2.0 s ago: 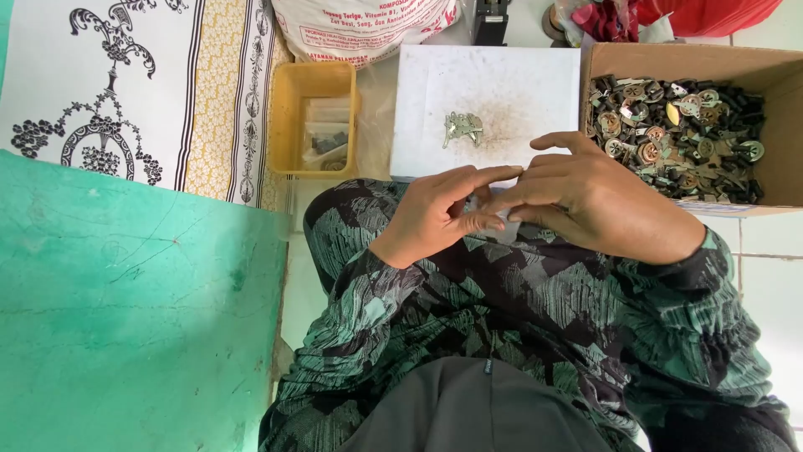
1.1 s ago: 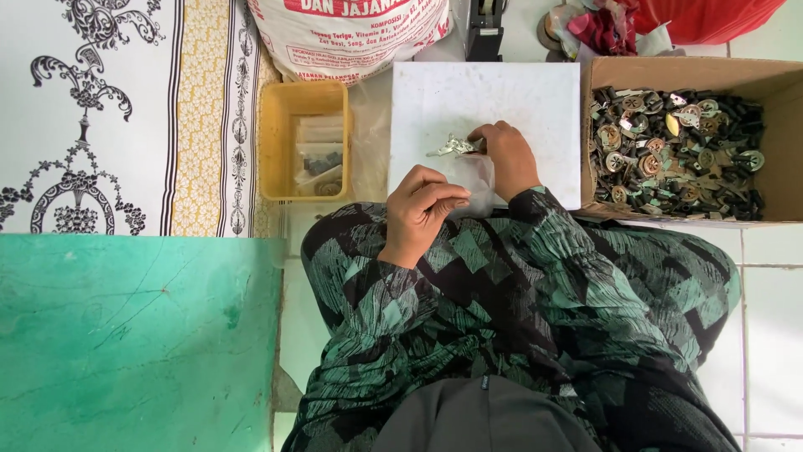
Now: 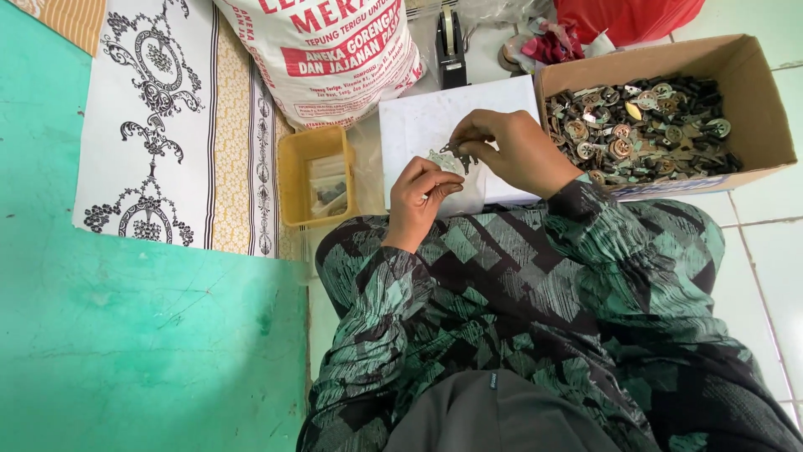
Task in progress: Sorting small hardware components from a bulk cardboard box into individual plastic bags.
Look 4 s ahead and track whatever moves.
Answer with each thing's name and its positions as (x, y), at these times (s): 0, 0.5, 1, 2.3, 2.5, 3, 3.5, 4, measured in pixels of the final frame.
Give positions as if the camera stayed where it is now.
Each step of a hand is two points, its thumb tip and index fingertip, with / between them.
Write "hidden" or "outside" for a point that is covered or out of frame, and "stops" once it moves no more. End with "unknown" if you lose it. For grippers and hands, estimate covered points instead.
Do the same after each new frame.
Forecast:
clear plastic bag: (459, 186) (443, 163) (378, 135) (447, 131) (449, 133) (454, 150) (449, 153) (446, 134)
bunch of small flat metal parts: (449, 161) (446, 208) (381, 168) (454, 157) (457, 170) (464, 172) (457, 172) (440, 166)
small thin metal piece: hidden hidden hidden (502, 169) (502, 153) (439, 95) hidden hidden
left hand: (459, 175)/(463, 176) (441, 142)/(437, 135) (365, 117)/(361, 112) (449, 110)/(448, 106) (447, 114)/(445, 109) (458, 122)/(461, 117) (444, 120)/(447, 118) (442, 107)/(443, 103)
right hand: (462, 148)/(457, 138) (474, 85)/(464, 75) (440, 168)/(420, 150) (507, 170)/(507, 158) (513, 153)/(510, 152) (440, 79)/(442, 70) (474, 107)/(457, 121) (490, 144)/(480, 136)

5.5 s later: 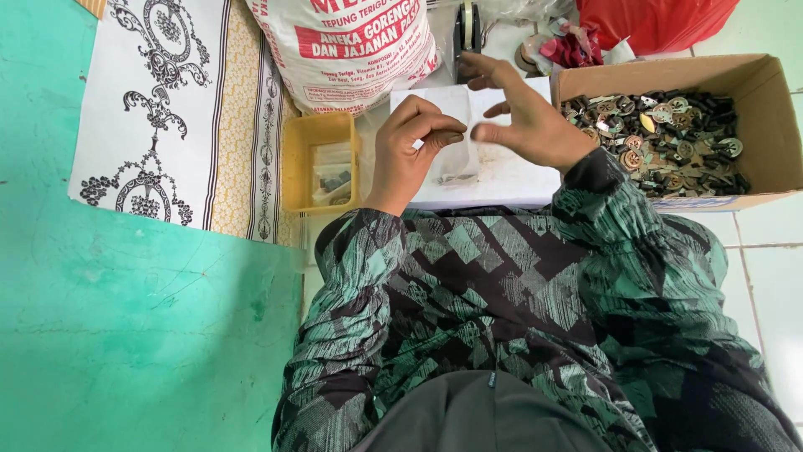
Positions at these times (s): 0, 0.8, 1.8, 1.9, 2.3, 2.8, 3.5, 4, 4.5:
clear plastic bag: (454, 144) (488, 140) (502, 152) (506, 150) (502, 152) (506, 151) (511, 155) (463, 135) (486, 137)
bunch of small flat metal parts: (457, 177) (430, 159) (480, 165) (479, 166) (475, 168) (470, 164) (476, 175) (466, 159) (481, 182)
left hand: (462, 130)/(462, 124) (436, 158)/(421, 152) (481, 196)/(477, 154) (484, 206)/(475, 161) (486, 211)/(475, 160) (481, 196)/(476, 165) (479, 194)/(477, 165) (469, 182)/(429, 134) (471, 194)/(477, 164)
right hand: (475, 133)/(463, 57) (523, 128)/(539, 111) (509, 140)/(529, 100) (466, 175)/(477, 133) (504, 153)/(532, 125) (549, 140)/(567, 139) (556, 146)/(570, 140) (470, 106)/(476, 99) (514, 57)/(520, 51)

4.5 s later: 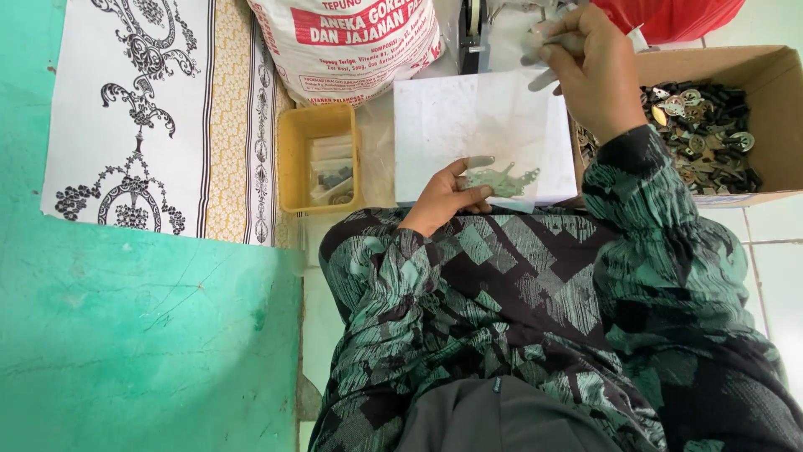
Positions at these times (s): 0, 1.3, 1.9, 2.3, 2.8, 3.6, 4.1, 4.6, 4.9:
clear plastic bag: (508, 132) (493, 132) (487, 131) (492, 123) (481, 128) (491, 140) (482, 148) (482, 160) (480, 158)
bunch of small flat metal parts: (502, 181) (489, 176) (490, 170) (501, 183) (474, 177) (497, 181) (485, 170) (483, 177) (482, 176)
left hand: (488, 192)/(493, 159) (459, 176)/(452, 158) (484, 188)/(487, 183) (496, 182)/(505, 144) (463, 149)/(462, 112) (504, 156)/(494, 113) (448, 126)/(438, 103) (463, 127)/(464, 122) (465, 136)/(446, 105)
right hand: (546, 46)/(553, 39) (528, 61)/(531, 59) (513, 66)/(514, 65) (504, 60)/(504, 51) (472, 184)/(466, 142) (495, 79)/(502, 79) (499, 104)/(497, 92) (493, 147)/(491, 150) (495, 122)/(490, 122)

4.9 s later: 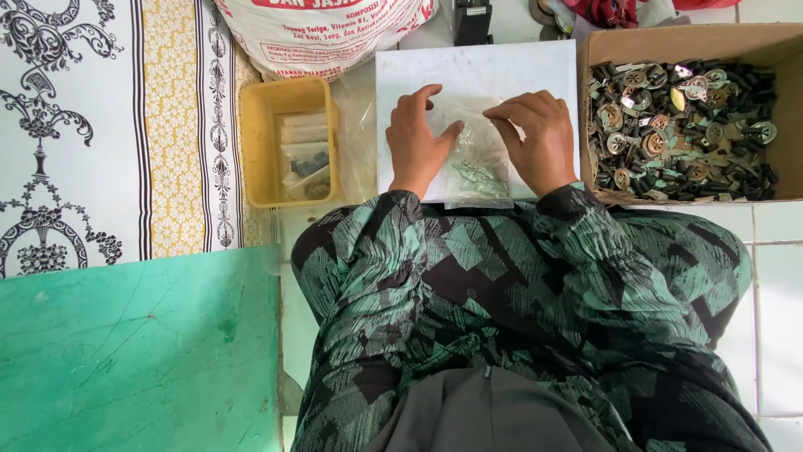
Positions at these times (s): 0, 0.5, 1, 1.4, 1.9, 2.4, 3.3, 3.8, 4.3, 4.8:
left hand: (458, 125)/(437, 89) (463, 111)/(455, 91) (464, 152)/(469, 127) (464, 151)/(469, 128) (464, 151)/(468, 125) (463, 152)/(468, 128) (448, 132)/(425, 107) (462, 118)/(456, 112) (454, 113)/(456, 113) (462, 126)/(449, 131)
right hand: (494, 115)/(488, 116) (490, 151)/(487, 149) (488, 147)/(488, 140) (516, 115)/(510, 98) (496, 112)/(497, 106) (497, 107)/(497, 106) (493, 118)/(498, 94) (497, 109)/(504, 104) (513, 116)/(504, 115) (502, 126)/(503, 126)

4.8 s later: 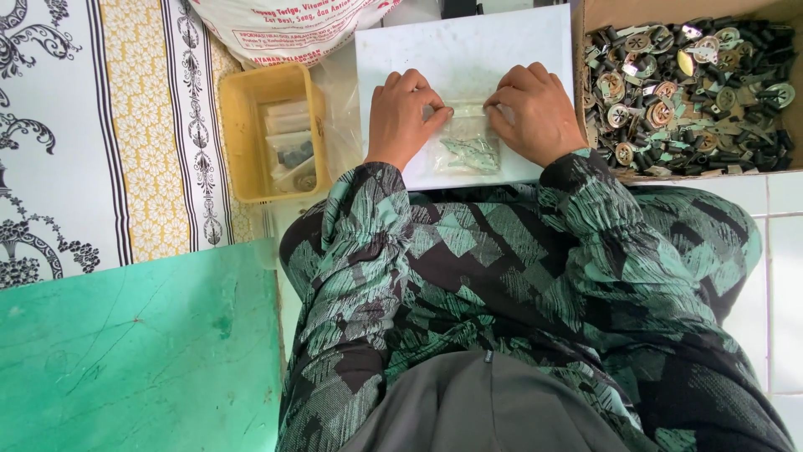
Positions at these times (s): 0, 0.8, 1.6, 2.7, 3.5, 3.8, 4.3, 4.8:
clear plastic bag: (468, 138) (465, 137) (472, 142) (476, 125) stops
bunch of small flat metal parts: (470, 152) (467, 143) (476, 147) (480, 134) stops
left hand: (448, 110)/(435, 116) (423, 113)/(450, 112) (450, 156)/(463, 125) (447, 131)/(465, 116) (444, 137)/(463, 120) (444, 150)/(464, 121) (449, 135)/(463, 122) (448, 132)/(464, 117)
right hand: (490, 108)/(492, 107) (492, 112)/(483, 111) (492, 112)/(499, 112) outside outside outside outside (460, 0)/(472, 11)

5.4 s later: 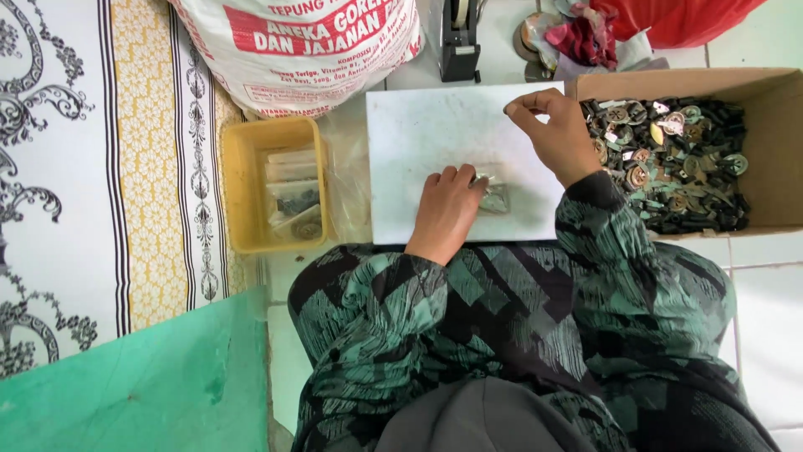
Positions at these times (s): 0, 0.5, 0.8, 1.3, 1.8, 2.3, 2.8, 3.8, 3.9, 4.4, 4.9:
clear plastic bag: (489, 191) (482, 194) (481, 195) (481, 194) (487, 199) (481, 197) (477, 201) (487, 185) (488, 185) (488, 180) (506, 187)
bunch of small flat metal parts: (493, 200) (482, 203) (481, 204) (481, 203) (488, 204) (481, 206) (478, 210) (495, 173) (499, 176) (503, 172) (505, 190)
left hand: (467, 197)/(482, 184) (465, 211)/(473, 191) (467, 210)/(472, 193) (466, 211)/(471, 194) (464, 210)/(482, 186) (466, 210)/(479, 196) (456, 191)/(452, 162) (459, 195)/(457, 171) (456, 191)/(448, 173) (474, 181)/(450, 160) (495, 195)/(495, 179)
right hand: (509, 107)/(511, 108) (495, 193)/(494, 192) (492, 191)/(497, 191) (490, 192)/(503, 187) (508, 193)/(493, 186) (488, 204)/(487, 177) (494, 192)/(500, 182) (501, 213)/(492, 188) (526, 174)/(525, 154) (497, 182)/(513, 170) (529, 174)/(527, 178)

